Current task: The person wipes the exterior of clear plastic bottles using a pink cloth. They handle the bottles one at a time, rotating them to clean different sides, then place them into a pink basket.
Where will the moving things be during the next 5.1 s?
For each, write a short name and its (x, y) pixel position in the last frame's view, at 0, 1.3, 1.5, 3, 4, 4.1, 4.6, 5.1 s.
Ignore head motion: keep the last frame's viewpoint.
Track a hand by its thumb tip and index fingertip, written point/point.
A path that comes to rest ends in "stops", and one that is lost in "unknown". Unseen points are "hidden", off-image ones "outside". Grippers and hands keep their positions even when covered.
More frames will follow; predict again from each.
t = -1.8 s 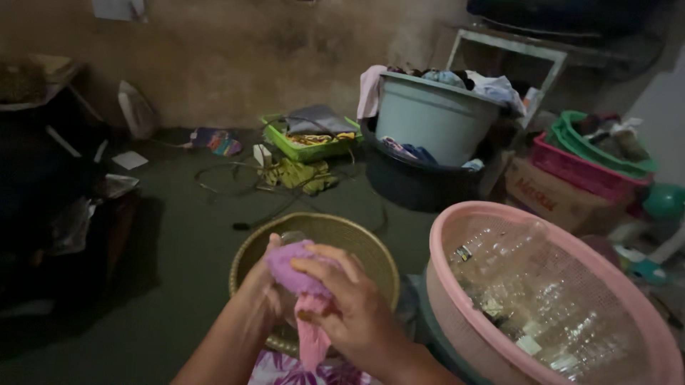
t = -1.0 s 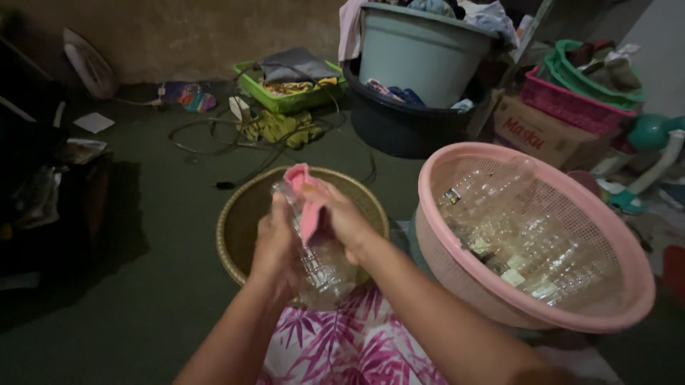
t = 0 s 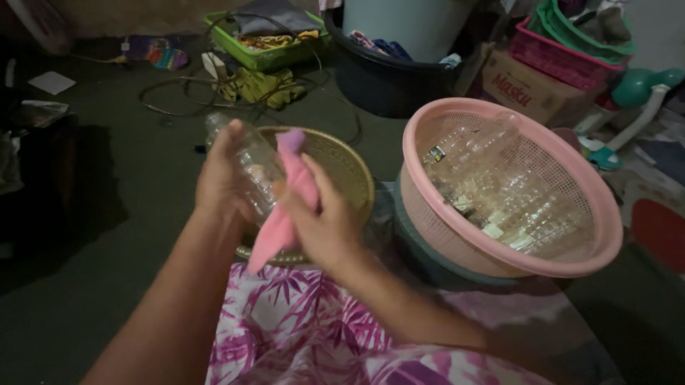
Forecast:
pink and purple cloth: (291, 195) (304, 161) (304, 194) (313, 223) (393, 189) (407, 182) (471, 176) (443, 170)
clear plastic bottle: (253, 171) (292, 192) (273, 179) (298, 226) (291, 204) stops
clear plastic bottle: hidden hidden hidden hidden hidden hidden (520, 189) (520, 171)
left hand: (238, 123)/(253, 132) (270, 127)/(288, 142) (247, 120)/(266, 139) (303, 190)/(316, 198) (390, 152)/(403, 167) (414, 153)/(419, 157) (490, 159)/(477, 150) (454, 134)/(457, 144)
right hand: (280, 191)/(299, 152) (306, 139)/(294, 155) (310, 168)/(298, 180) (324, 192)/(313, 198) (451, 170)/(455, 163) (448, 170)/(451, 165) (505, 184)/(537, 165) (526, 148)/(549, 130)

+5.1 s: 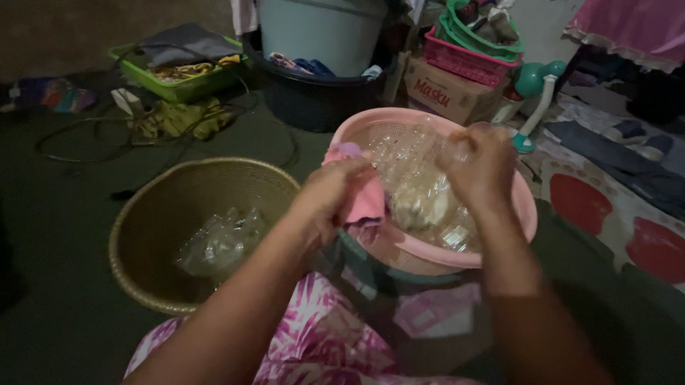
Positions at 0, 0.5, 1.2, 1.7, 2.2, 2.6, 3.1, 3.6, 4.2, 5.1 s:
pink and purple cloth: (362, 195) (247, 227) (270, 212) (210, 269) (186, 278) (205, 209) (240, 204) (238, 203) (232, 209) (204, 298)
clear plastic bottle: (437, 184) (215, 200) (181, 252) (214, 278) (185, 274) (236, 290) (216, 279) (220, 293) (223, 293) (180, 263)
left hand: (364, 158)/(372, 167) (159, 148)/(244, 168) (113, 217)/(187, 214) (135, 223)/(201, 218) (127, 214)/(198, 203) (185, 218)/(239, 236) (262, 279)/(227, 222) (206, 259)/(261, 257) (205, 270)/(249, 260) (138, 221)/(188, 219)
right hand: (438, 162)/(455, 142) (246, 246)/(265, 219) (284, 193)/(275, 166) (172, 219)/(169, 186) (162, 274)/(162, 227) (192, 185)/(182, 203) (229, 185)/(228, 181) (213, 178)/(199, 198) (205, 180)/(200, 194) (185, 256)/(175, 223)

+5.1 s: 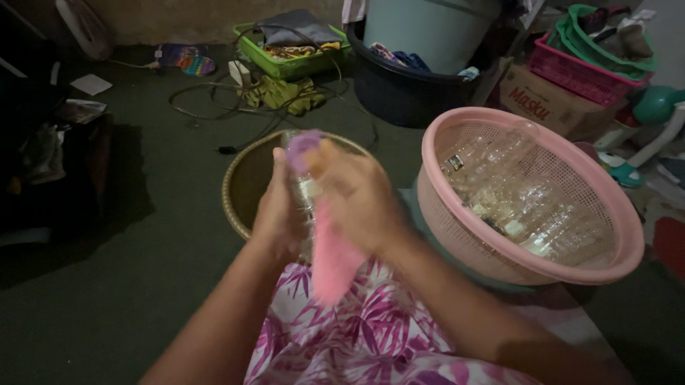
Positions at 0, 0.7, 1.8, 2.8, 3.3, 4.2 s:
pink and purple cloth: (326, 230) (307, 194) (346, 183) (315, 201) (322, 202) (299, 241)
clear plastic bottle: (305, 201) (297, 199) (330, 197) (321, 207) (325, 217) (292, 223)
left hand: (286, 158)/(314, 168) (271, 151)/(316, 161) (312, 137)/(307, 137) (308, 142)/(297, 178) (312, 154)/(299, 175) (280, 178)/(304, 187)
right hand: (321, 191)/(314, 165) (284, 218)/(292, 167) (340, 143)/(317, 138) (324, 151)/(319, 130) (327, 155)/(321, 143) (306, 211)/(302, 195)

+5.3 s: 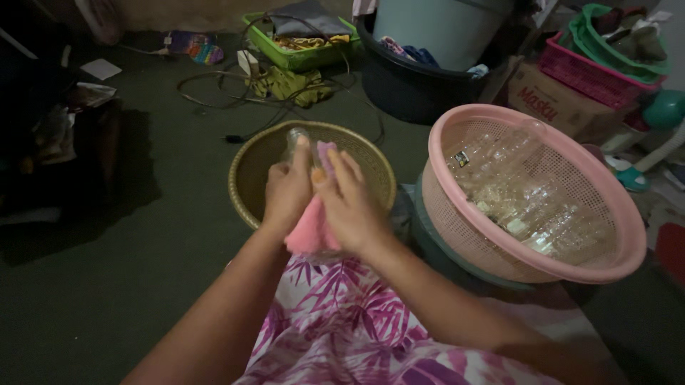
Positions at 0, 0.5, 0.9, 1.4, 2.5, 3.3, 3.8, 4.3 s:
pink and purple cloth: (314, 214) (361, 167) (372, 170) (378, 172) (371, 166) (360, 160) (369, 166) (377, 193)
clear plastic bottle: (308, 192) (350, 215) (352, 213) (354, 219) (356, 171) (324, 158) (344, 163) (349, 176)
left hand: (301, 138)/(301, 169) (334, 140)/(367, 169) (386, 215)/(343, 170) (391, 210)/(361, 191) (366, 137)/(351, 145) (314, 118)/(317, 144) (353, 112)/(343, 137) (362, 144)/(354, 159)
right hand: (318, 174)/(331, 147) (363, 120)/(333, 147) (374, 133)/(367, 142) (384, 138)/(378, 152) (393, 132)/(355, 148) (387, 124)/(372, 144) (392, 149)/(377, 155) (391, 176)/(372, 185)

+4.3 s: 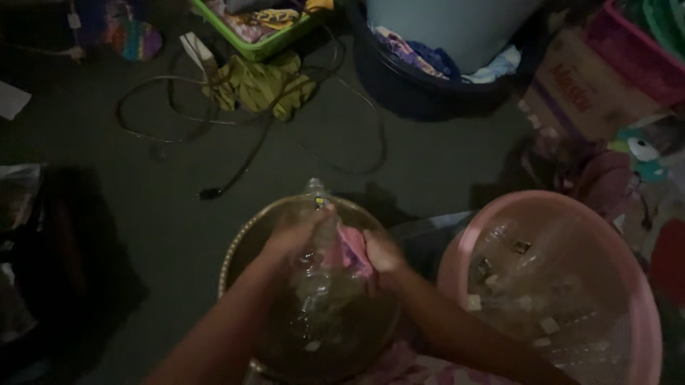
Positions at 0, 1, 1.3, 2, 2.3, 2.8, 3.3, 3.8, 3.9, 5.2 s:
pink and purple cloth: (352, 251) (346, 319) (344, 301) (342, 178) (320, 226) (344, 210) (357, 206) (322, 237) (324, 220) (436, 201)
clear plastic bottle: (318, 251) (311, 252) (306, 246) (340, 211) (316, 201) (340, 221) (356, 218) (313, 215) (310, 224) (320, 240)
left hand: (326, 214)/(319, 224) (316, 215)/(308, 230) (315, 211)/(316, 234) (330, 166)/(335, 176) (316, 149)/(330, 171) (339, 171)/(332, 180) (363, 168)/(351, 190) (317, 152)/(341, 169) (314, 161)/(337, 177) (302, 199)/(303, 217)
right hand: (363, 228)/(345, 243) (346, 299)/(348, 301) (333, 273)/(330, 273) (351, 146)/(342, 147) (330, 181)/(344, 157) (363, 173)/(355, 172) (378, 169)/(381, 162) (331, 188)/(342, 168) (337, 165)/(335, 161) (451, 178)/(446, 177)

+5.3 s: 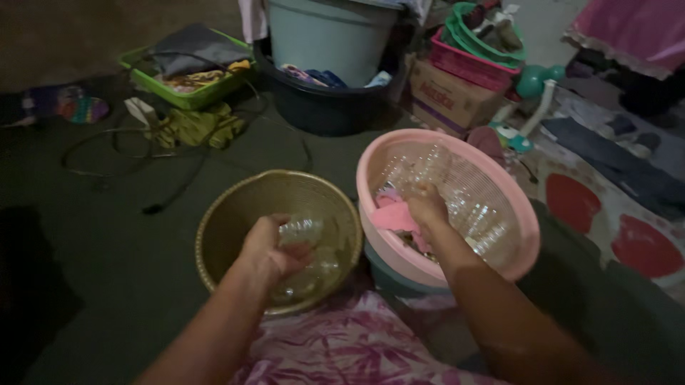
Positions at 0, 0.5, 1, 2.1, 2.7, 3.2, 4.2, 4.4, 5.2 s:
pink and purple cloth: (396, 217) (399, 212) (408, 205) (388, 248) (305, 246) (290, 270) (311, 195) (303, 199) (254, 173)
clear plastic bottle: hidden (435, 178) (433, 194) (325, 257) (294, 242) (276, 230) (300, 234) (296, 238) (264, 226)
left hand: (288, 217)/(293, 232) (283, 214)/(293, 220) (289, 219)/(299, 223) (296, 237)/(331, 241) (275, 192)/(307, 195) (259, 195)/(285, 196) (259, 206)/(294, 215) (297, 209)/(258, 198) (209, 191)/(265, 188)
right hand: (408, 193)/(413, 188) (396, 191)/(395, 189) (424, 191)/(430, 189) (363, 221)/(350, 197) (281, 191)/(274, 172) (266, 228)/(268, 189) (285, 163)/(277, 173) (270, 165)/(271, 172) (242, 139)/(227, 143)

